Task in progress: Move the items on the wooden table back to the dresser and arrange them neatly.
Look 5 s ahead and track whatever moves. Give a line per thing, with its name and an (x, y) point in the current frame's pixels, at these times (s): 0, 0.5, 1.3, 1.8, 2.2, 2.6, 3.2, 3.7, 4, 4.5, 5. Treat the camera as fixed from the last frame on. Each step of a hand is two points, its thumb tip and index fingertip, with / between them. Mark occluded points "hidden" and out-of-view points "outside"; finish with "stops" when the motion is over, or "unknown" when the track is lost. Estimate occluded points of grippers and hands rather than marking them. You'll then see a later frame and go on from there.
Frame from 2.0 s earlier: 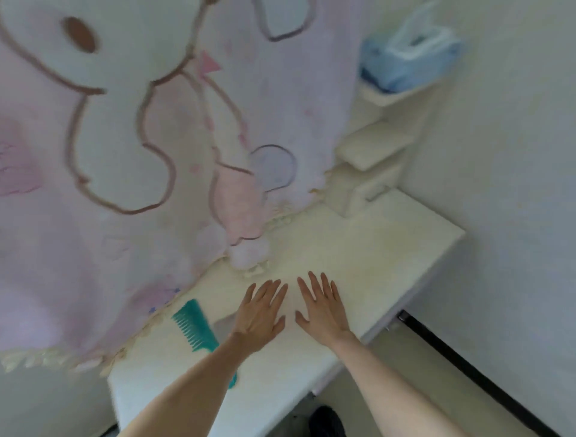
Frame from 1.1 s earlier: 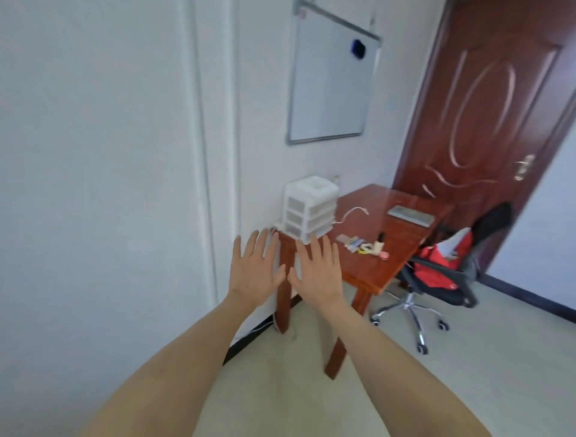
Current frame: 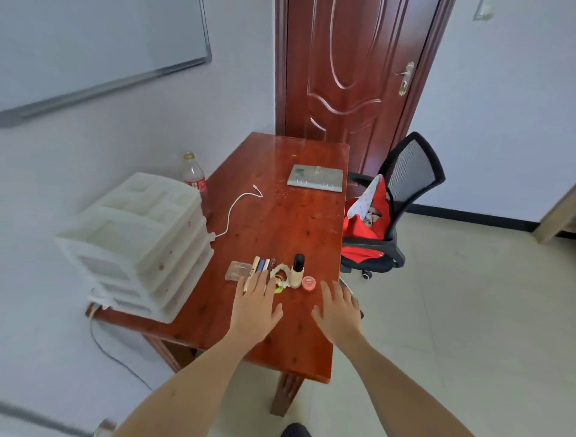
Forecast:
foundation bottle with black cap: (297, 271) (297, 270) (294, 247) (211, 279) outside hidden hidden hidden hidden hidden hidden
beige and yellow hair ties: (281, 277) (281, 271) (277, 248) (189, 292) outside hidden hidden hidden hidden hidden hidden
left hand: (278, 311)/(269, 285) (276, 311)/(278, 289) (272, 246)/(271, 242) (184, 291)/(176, 304) outside unknown
right hand: (315, 302)/(323, 278) (287, 280)/(299, 263) (286, 253)/(288, 252) (202, 289)/(209, 289) outside unknown

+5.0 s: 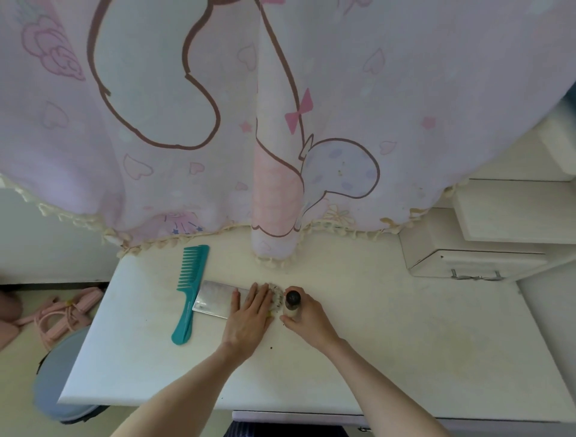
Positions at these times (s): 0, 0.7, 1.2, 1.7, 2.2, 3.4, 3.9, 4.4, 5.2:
beige and yellow hair ties: (275, 299) (261, 303) stops
left hand: (269, 319)/(261, 313) (266, 353)/(275, 327) outside unknown
right hand: (282, 317)/(286, 296) (329, 357)/(347, 325) outside unknown

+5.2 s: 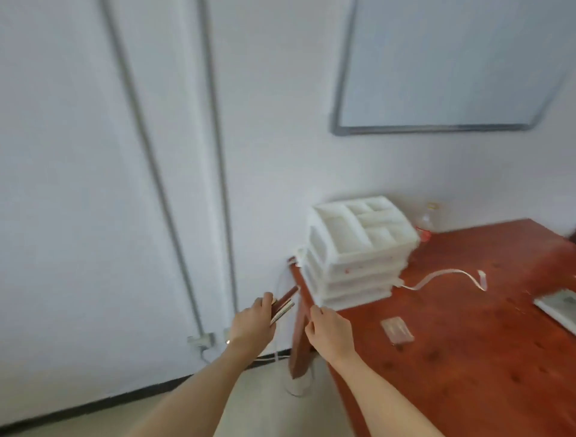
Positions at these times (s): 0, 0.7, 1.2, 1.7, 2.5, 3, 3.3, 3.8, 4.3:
bunch of makeup pencils and tubes: (277, 311) outside outside hidden outside hidden hidden hidden hidden
left hand: (273, 315)/(270, 301) outside outside unknown
right hand: (313, 338)/(317, 331) outside outside outside outside outside outside outside outside

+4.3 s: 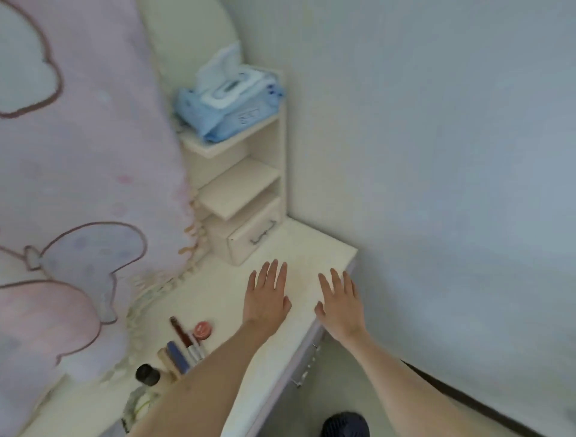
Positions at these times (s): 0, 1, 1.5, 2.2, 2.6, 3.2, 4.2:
clear square eyeshadow compact: hidden hidden hidden hidden hidden outside (449, 335)
left hand: (287, 290)/(282, 258) outside unknown

